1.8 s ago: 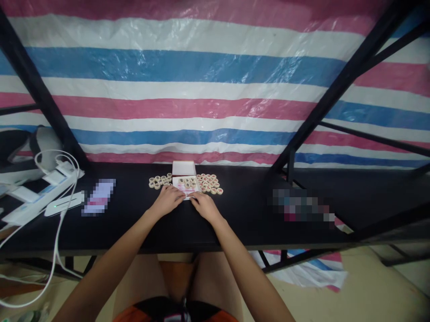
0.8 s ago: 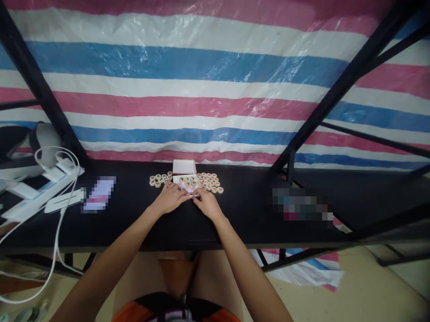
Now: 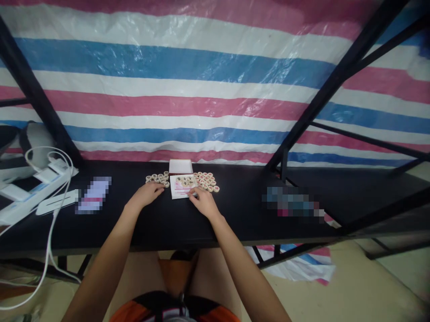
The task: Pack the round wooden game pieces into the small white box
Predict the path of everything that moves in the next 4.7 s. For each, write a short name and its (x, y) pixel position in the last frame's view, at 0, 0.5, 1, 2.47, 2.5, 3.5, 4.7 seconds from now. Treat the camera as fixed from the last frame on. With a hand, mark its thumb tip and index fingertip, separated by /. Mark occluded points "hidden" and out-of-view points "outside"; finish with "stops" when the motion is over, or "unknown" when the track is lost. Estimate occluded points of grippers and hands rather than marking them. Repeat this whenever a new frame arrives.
left hand: (162, 189)/(166, 188) (162, 190)/(165, 189) (171, 192)/(172, 190) (174, 192)/(175, 190) (175, 193)/(176, 190) (185, 200)/(186, 192) (165, 195)/(165, 199)
right hand: (190, 194)/(188, 194) (180, 198)/(180, 188) (179, 197)/(179, 189) (178, 197)/(179, 193) (179, 197)/(179, 193) (192, 190)/(190, 194) (191, 188)/(190, 194)

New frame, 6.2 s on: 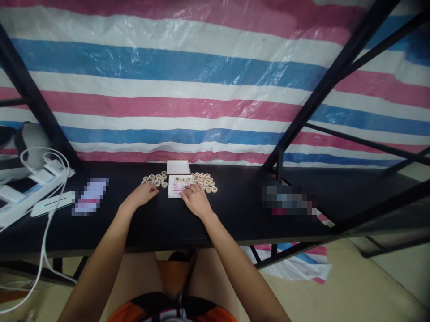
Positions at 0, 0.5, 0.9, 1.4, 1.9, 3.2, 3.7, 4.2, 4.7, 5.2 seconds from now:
left hand: (159, 191)/(156, 196) (168, 192)/(168, 194) (168, 193)/(166, 197) (173, 193)/(175, 188) (174, 194)/(177, 191) (163, 194)/(163, 196) (162, 192)/(163, 194) (167, 192)/(168, 194) (177, 186)/(177, 185) (180, 185)/(180, 184)
right hand: (181, 193)/(182, 192) (179, 195)/(180, 193) (180, 193)/(180, 191) (179, 199)/(173, 195) (179, 202)/(171, 195) (184, 195)/(184, 197) (184, 195)/(184, 198) (182, 198)/(183, 199) stops

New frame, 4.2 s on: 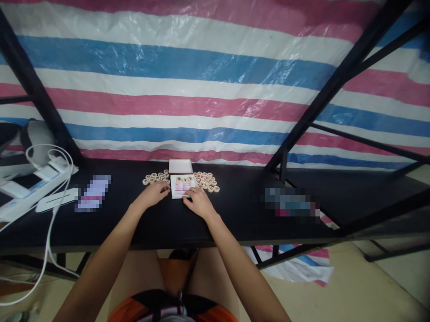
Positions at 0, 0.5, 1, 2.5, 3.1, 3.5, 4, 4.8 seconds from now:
left hand: (169, 190)/(170, 192) (179, 184)/(179, 184) (183, 184)/(182, 183) (158, 191)/(149, 177) (160, 191)/(153, 177) (164, 190)/(164, 192) (166, 194)/(166, 198) (177, 202)/(179, 194)

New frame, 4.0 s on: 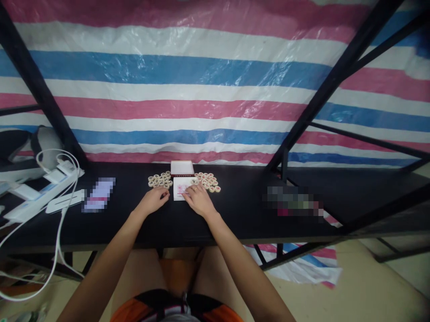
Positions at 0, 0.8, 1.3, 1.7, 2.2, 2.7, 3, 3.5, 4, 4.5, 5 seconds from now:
left hand: (169, 194)/(168, 198) (179, 201)/(181, 194) (182, 207)/(184, 197) (184, 205)/(184, 198) (172, 193)/(173, 193) (171, 196)/(169, 199) (169, 196)/(172, 197) stops

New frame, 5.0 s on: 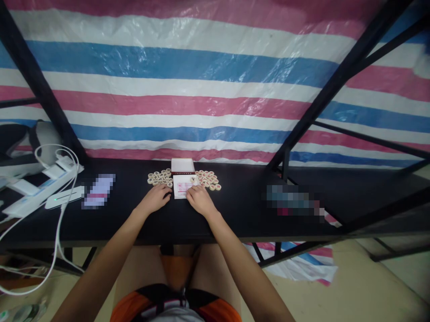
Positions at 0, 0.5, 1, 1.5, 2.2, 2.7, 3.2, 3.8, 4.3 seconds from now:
left hand: (170, 195)/(173, 193) (170, 195)/(173, 194) (170, 195)/(173, 194) (170, 195)/(172, 194) (168, 194)/(171, 193) (168, 193)/(171, 194) (168, 193)/(171, 194) (169, 190)/(168, 191) (160, 188)/(153, 195)
right hand: (187, 192)/(188, 196) (187, 192)/(188, 196) (187, 192)/(188, 196) (188, 192)/(188, 196) (195, 184)/(193, 182) (192, 182)/(192, 181) (196, 181)/(195, 178) (179, 190)/(178, 187) (190, 187)/(188, 187)

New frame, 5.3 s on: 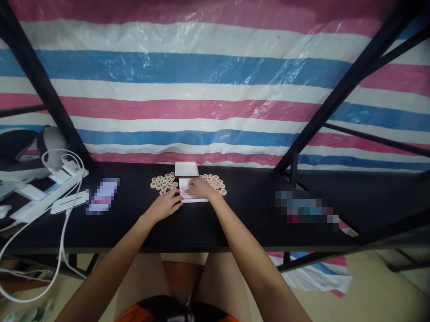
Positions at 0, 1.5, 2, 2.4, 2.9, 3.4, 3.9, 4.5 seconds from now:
folded red-and-white paper game board: (192, 191) (197, 173) (190, 172) stops
right hand: (187, 191)/(189, 186) (200, 169)/(201, 170) (198, 168)/(198, 164) (198, 196)/(194, 195) (194, 198)/(195, 204) (195, 197)/(196, 204) (195, 198)/(196, 205) (223, 192)/(221, 189)

